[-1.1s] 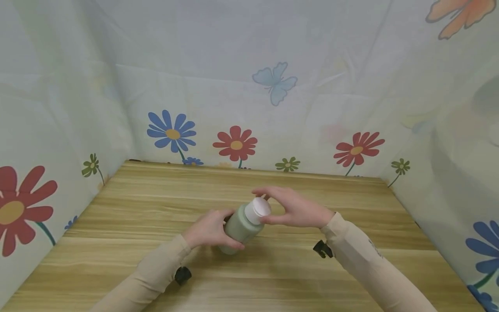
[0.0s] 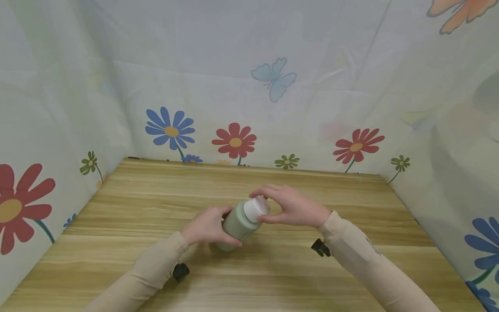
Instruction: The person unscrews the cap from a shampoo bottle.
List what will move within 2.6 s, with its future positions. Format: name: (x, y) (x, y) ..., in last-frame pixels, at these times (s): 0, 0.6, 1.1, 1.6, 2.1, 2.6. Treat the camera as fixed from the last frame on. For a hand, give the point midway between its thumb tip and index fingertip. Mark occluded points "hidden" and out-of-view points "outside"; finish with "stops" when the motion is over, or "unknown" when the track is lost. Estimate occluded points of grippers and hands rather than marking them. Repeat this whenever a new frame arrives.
white bottle cap: (257, 208) (263, 208) (276, 213) (277, 218) (275, 230) (274, 239)
right hand: (250, 208) (256, 208) (266, 212) (270, 215) (271, 228) (270, 236)

